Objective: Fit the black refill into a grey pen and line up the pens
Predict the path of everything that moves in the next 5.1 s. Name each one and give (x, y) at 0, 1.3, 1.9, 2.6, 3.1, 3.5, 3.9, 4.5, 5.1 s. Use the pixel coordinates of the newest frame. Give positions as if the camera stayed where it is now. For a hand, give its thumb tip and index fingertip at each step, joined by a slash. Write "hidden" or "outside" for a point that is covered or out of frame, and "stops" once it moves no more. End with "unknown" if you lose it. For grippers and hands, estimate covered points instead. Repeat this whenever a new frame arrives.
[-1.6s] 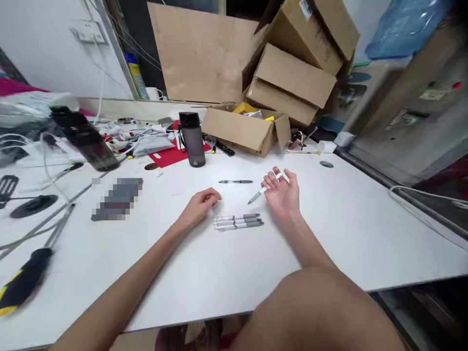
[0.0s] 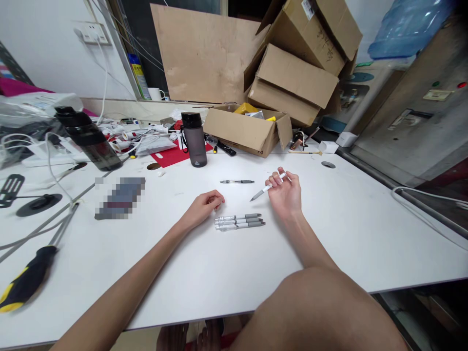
white pen with grey grip: (268, 187) (239, 195) (238, 189) (239, 212) stops
left hand: (222, 200)/(224, 205) (232, 199)/(233, 192) (222, 187)/(219, 192) (221, 213)/(220, 215) (221, 212)/(221, 214) (222, 206)/(224, 209) (219, 198)/(222, 195) (220, 182)/(218, 178) (221, 188)/(223, 180)
right hand: (286, 170)/(285, 172) (241, 198)/(234, 196) (254, 184)/(251, 188) (249, 210)/(248, 213) (250, 208)/(250, 212) (249, 202)/(250, 209) (257, 192)/(252, 193) (255, 190)/(254, 182) (255, 186)/(255, 179)

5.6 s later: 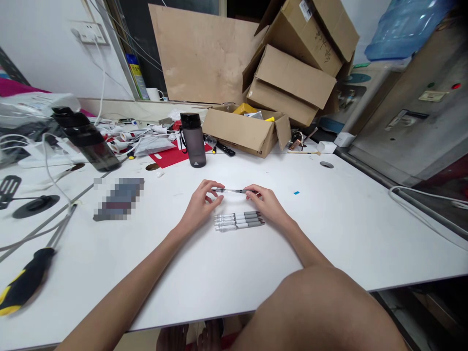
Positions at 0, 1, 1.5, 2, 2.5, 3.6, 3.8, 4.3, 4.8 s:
clear grey pen: (231, 190) (232, 199) (232, 199) (232, 199) (231, 197) (224, 198) (223, 196) (217, 199) (214, 196)
grey pen grip section: hidden hidden hidden hidden hidden hidden hidden (246, 186) (255, 181)
left hand: (223, 195)/(226, 190) (225, 200)/(221, 210) (224, 198)/(222, 210) (225, 198)/(224, 210) (223, 197)/(224, 207) (221, 195)/(222, 210) (220, 195)/(222, 211) (221, 195)/(222, 211) (218, 192)/(220, 208)
right hand: (249, 192)/(244, 194) (247, 195)/(247, 205) (244, 197)/(240, 198) (241, 199)/(236, 199) (239, 200)/(237, 196) (236, 196)/(234, 190) (238, 194)/(234, 187) (246, 187)/(245, 183) (253, 180)/(253, 180)

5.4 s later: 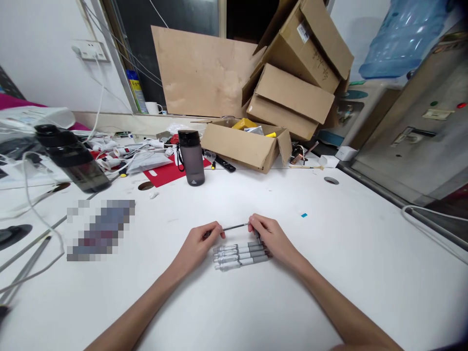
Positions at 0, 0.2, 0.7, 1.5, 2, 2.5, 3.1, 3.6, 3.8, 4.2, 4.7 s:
black pen refill: (235, 227) (235, 228) (250, 217) (247, 205) (244, 208) (244, 209) (243, 211) stops
grey pen grip section: (257, 234) (258, 236) (277, 222) (267, 215) (266, 217) (266, 218) (268, 220) (272, 223) stops
right hand: (252, 217)/(253, 235) (251, 219)/(253, 235) (269, 205)/(273, 222) (266, 209)/(264, 208) (265, 210)/(263, 210) (264, 210)/(262, 210) (265, 212)/(264, 212) (266, 215)/(266, 215) stops

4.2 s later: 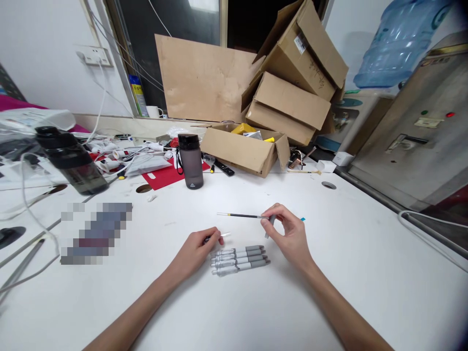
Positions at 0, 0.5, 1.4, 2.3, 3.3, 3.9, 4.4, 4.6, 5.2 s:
clear grey pen: (218, 236) (217, 236) (216, 225) (216, 235) (215, 231) (217, 231) (223, 233) (225, 233) (229, 239)
black pen refill: (240, 215) (240, 216) (248, 218) (238, 230) (237, 222) (238, 223) (234, 230) hidden hidden
grey pen grip section: (269, 227) (270, 227) (277, 228) (263, 238) (264, 211) (263, 212) (254, 223) hidden hidden
left hand: (221, 231)/(222, 248) (221, 231)/(222, 248) (216, 223)/(223, 235) (226, 233)/(228, 237) (222, 228)/(224, 234) (224, 229)/(226, 235) (225, 233)/(228, 237) (227, 234)/(229, 239) (230, 238)/(232, 244)
right hand: (263, 220)/(263, 220) (263, 220)/(263, 221) (274, 207)/(277, 225) (254, 221)/(257, 233) (267, 209)/(266, 207) (264, 210)/(264, 209) (251, 224)/(250, 223) (248, 229)/(247, 228) (247, 230)/(242, 231)

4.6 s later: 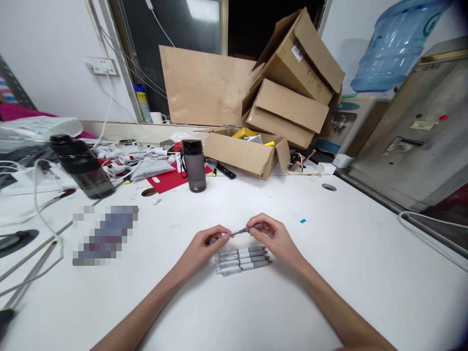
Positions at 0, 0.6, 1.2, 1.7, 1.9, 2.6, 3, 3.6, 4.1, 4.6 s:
clear grey pen: (229, 234) (232, 240) (232, 237) (232, 235) (233, 238) (233, 237) (234, 237) (233, 239) (223, 244) (238, 243)
left hand: (230, 235)/(232, 239) (233, 239)/(235, 244) (232, 237)/(234, 242) (231, 236)/(233, 242) (232, 237)/(235, 242) (232, 236)/(234, 244) (233, 239)/(235, 241) (233, 241)/(235, 242) (228, 232)/(234, 239) (238, 242)/(242, 251)
right hand: (250, 229)/(249, 228) (249, 230)/(245, 232) (252, 227)/(246, 225) (249, 232)/(246, 226) (251, 228)/(245, 229) (249, 230)/(244, 232) (250, 229)/(243, 234) (250, 229)/(245, 236) (243, 248)/(238, 250) (255, 222)/(251, 225)

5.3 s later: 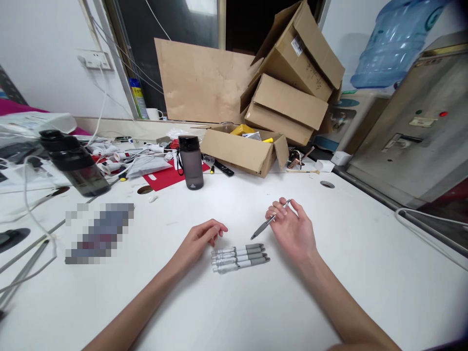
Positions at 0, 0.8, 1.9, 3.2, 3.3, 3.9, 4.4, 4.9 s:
clear grey pen: (271, 219) (270, 221) (270, 221) (270, 222) (273, 220) (250, 234) (238, 226) (236, 218)
left hand: (221, 224)/(227, 234) (218, 225)/(224, 234) (219, 226)/(225, 235) (219, 227)/(225, 236) (219, 227)/(225, 236) (230, 240)/(234, 231) (222, 225)/(220, 229) (214, 217)/(212, 223)
right hand: (289, 199)/(288, 205) (290, 202)/(291, 206) (290, 204)/(293, 208) (289, 203)/(290, 205) (291, 201)/(287, 202) (247, 236)/(239, 232) (259, 214)/(252, 222) (259, 213)/(255, 217)

